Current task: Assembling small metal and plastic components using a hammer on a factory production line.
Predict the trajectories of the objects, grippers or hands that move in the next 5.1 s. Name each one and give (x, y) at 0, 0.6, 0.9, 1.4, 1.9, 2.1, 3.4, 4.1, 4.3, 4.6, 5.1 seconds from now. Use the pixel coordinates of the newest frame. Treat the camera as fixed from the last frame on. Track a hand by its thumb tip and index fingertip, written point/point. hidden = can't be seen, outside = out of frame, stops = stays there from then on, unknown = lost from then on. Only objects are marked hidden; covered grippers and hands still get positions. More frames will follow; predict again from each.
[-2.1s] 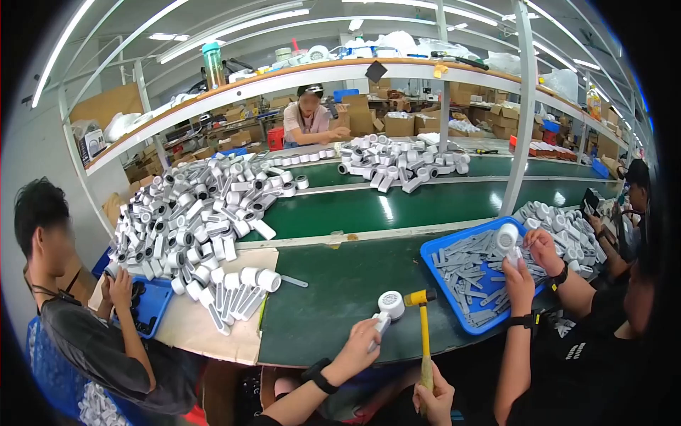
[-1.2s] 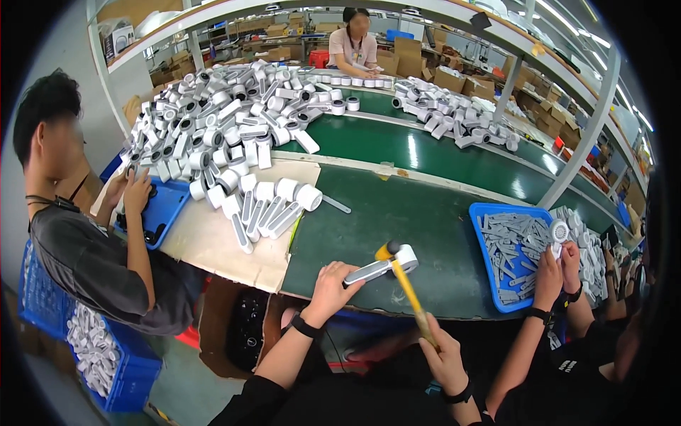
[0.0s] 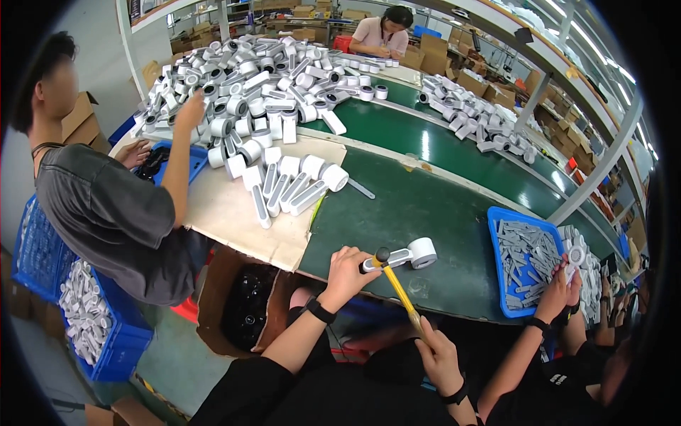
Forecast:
yellow mallet: (399, 290) (402, 286) (402, 283) (425, 283) (431, 280) (425, 282) (394, 276) (375, 279) (374, 283) (408, 267) (401, 268)
white handheld fan: (402, 257) (400, 259) (401, 259) (400, 259) (401, 259) (399, 259) (375, 247) (376, 246) (377, 246) (374, 248) (379, 241)
left hand: (376, 274)/(374, 261) (376, 274)/(372, 260) (376, 273)/(369, 264) (377, 274)/(373, 262) (376, 275)/(372, 261) (376, 272)/(373, 258) (357, 263)/(351, 252) (355, 265)/(347, 254) (354, 265)/(347, 256) (356, 265)/(350, 254) (365, 256)/(359, 243)
right hand: (421, 346)/(426, 319) (421, 339)/(425, 313) (420, 342)/(424, 316) (431, 340)/(437, 315) (437, 335)/(444, 310) (437, 333)/(444, 308) (416, 325)/(420, 300) (402, 334)/(402, 309) (402, 335)/(402, 310) (417, 326)/(420, 301) (417, 320)/(422, 296)

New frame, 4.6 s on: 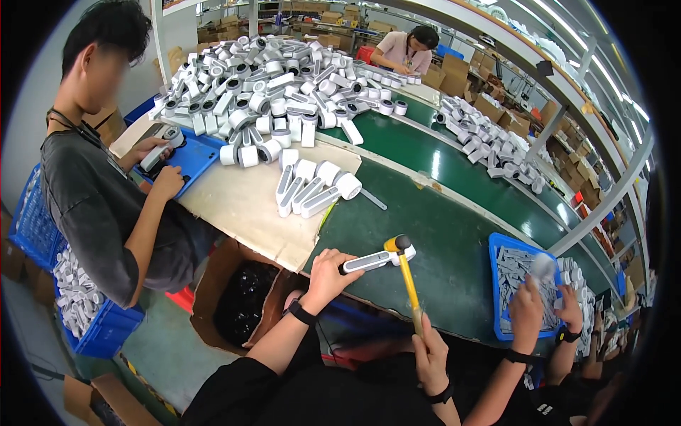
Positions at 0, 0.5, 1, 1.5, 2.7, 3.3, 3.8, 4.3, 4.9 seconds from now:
yellow mallet: (410, 281) (402, 281) (482, 316) (456, 323) (441, 295) (428, 295) (409, 300) (405, 303) (429, 297)
white handheld fan: (379, 259) (385, 252) (334, 207) (328, 212) stops
white handheld fan: hidden (468, 293) (468, 293) (451, 278) (406, 271) stops
left hand: (359, 273)/(354, 262) (368, 266)/(364, 252) (337, 231)/(337, 207) (438, 323)/(451, 299) (391, 281)/(386, 273) (379, 288)/(375, 277) stops
right hand: (411, 339)/(418, 315) (411, 333)/(419, 311) (462, 360)/(479, 344) (441, 367)/(455, 351) (433, 352)/(448, 329) (429, 353)/(439, 329) (424, 355)/(430, 331) (425, 356)/(430, 332) (434, 352)/(444, 329)

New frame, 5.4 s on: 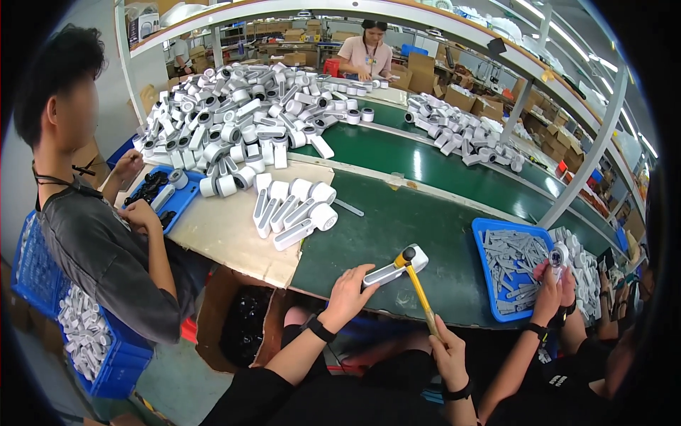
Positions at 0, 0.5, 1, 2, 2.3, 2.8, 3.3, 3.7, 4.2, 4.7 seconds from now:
yellow mallet: (419, 292) (401, 288) (399, 274) (368, 290) (373, 284) (364, 295) (387, 288) (392, 281) (395, 282) (423, 282)
white handheld fan: (396, 268) (362, 261) (362, 262) (363, 260) (363, 261) (365, 260) (365, 263) (367, 261) (363, 254) (322, 220)
left hand: (375, 284)/(372, 269) (345, 274)/(338, 264) (348, 276)/(342, 269) (349, 279)/(340, 271) (349, 279)/(340, 273) (349, 278)/(340, 271) (348, 279)/(342, 271) (348, 279)/(342, 270) (347, 264)/(346, 250) (305, 233)/(298, 215)
right hand: (432, 340)/(438, 316) (420, 342)/(426, 316) (407, 332)/(411, 307) (398, 337)/(397, 314) (402, 336)/(400, 312) (398, 339)/(396, 316) (411, 332)/(413, 309) (412, 328)/(416, 304) (410, 330)/(416, 308) (425, 329)/(434, 308)

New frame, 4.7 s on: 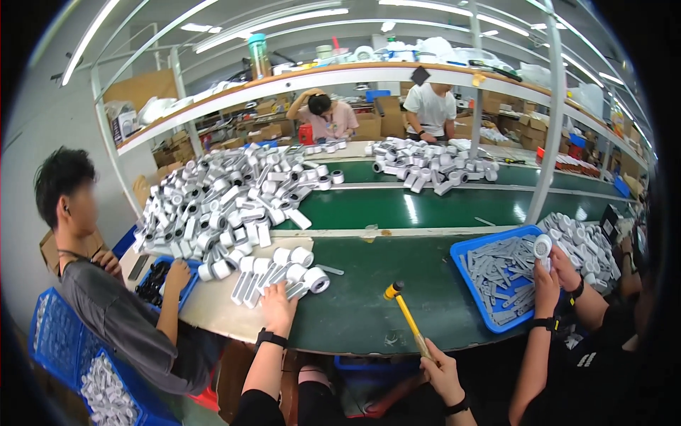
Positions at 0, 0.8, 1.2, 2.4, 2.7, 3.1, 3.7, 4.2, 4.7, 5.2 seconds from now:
yellow mallet: (409, 318) (399, 293) (402, 289) (403, 288) (394, 287) (398, 285) (407, 284) (480, 331) (455, 343) (408, 333)
white handheld fan: hidden hidden hidden (459, 299) (459, 299) (459, 299) (459, 299) (459, 299) (440, 297) (383, 313)
left hand: (296, 299)/(286, 284) (365, 335)/(361, 318) (368, 336)/(365, 324) (352, 326)/(349, 313) (327, 332)/(331, 346) (336, 371)/(332, 374) (337, 374)/(337, 371) (439, 353)/(443, 335) (436, 337)/(437, 312) (368, 332)/(364, 322)
right hand: (422, 361)/(426, 339) (399, 324)/(406, 304) (399, 327)/(407, 306) (399, 326)/(407, 304) (397, 328)/(404, 304) (400, 326)/(407, 302) (406, 327)/(415, 303) (474, 377)/(486, 351) (454, 389)/(464, 364) (419, 383)/(425, 355)

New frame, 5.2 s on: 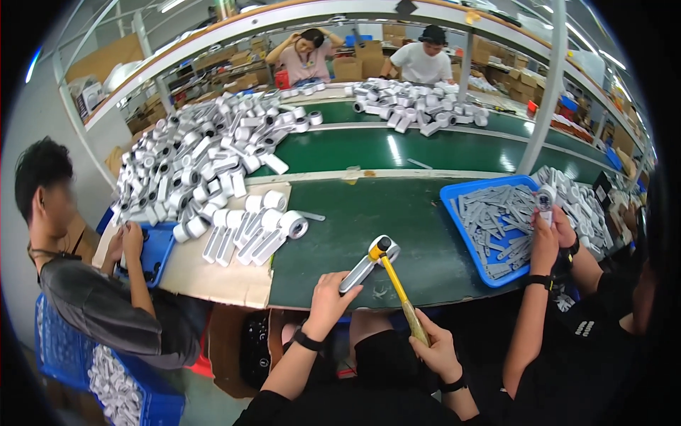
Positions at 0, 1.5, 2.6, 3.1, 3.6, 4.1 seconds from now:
yellow mallet: (397, 285) (366, 303) (420, 241) (418, 244) (416, 247) (413, 251)
gray plastic strip: (419, 164) (419, 164) (419, 164) (392, 170) (364, 176) (352, 162)
left hand: (353, 284)/(348, 274) (351, 290)/(341, 286) (370, 200)/(362, 191) (378, 173)/(380, 172) (367, 170)/(367, 168) (353, 148)/(354, 147)
right hand: (411, 341)/(416, 310) (409, 345)/(403, 320) (420, 295)/(429, 272) (419, 296)/(429, 274) (417, 300)/(428, 278) (416, 302)/(424, 280)

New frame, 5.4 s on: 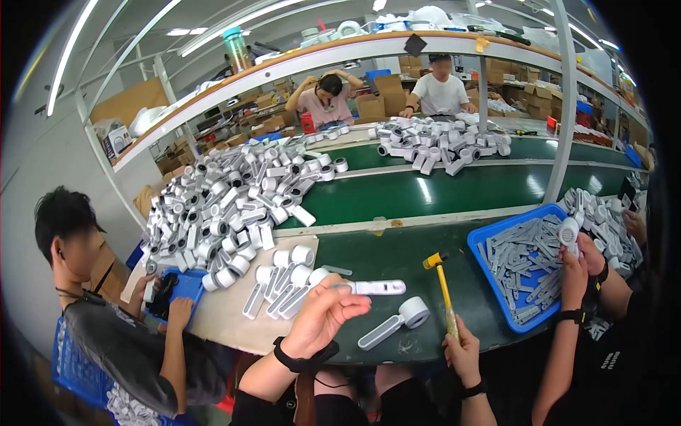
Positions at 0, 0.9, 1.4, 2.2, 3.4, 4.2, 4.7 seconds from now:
yellow mallet: (444, 290) (414, 339) (397, 363) (434, 329) (371, 360) (407, 339) (450, 323)
white handheld fan: (396, 322) (395, 321) (401, 318) (393, 326) (382, 319) (382, 318) (316, 292)
left hand: (339, 288)/(339, 291) (375, 344)/(365, 335) (379, 341)/(369, 336) (367, 336)/(364, 325) (362, 341)/(354, 333) (373, 332)/(365, 325) (309, 305)/(300, 300)
right hand: (448, 339)/(454, 315) (439, 384)/(440, 359) (431, 400)/(426, 378) (449, 387)/(454, 360) (411, 399)/(406, 376) (432, 381)/(433, 358) (459, 375)/(470, 351)

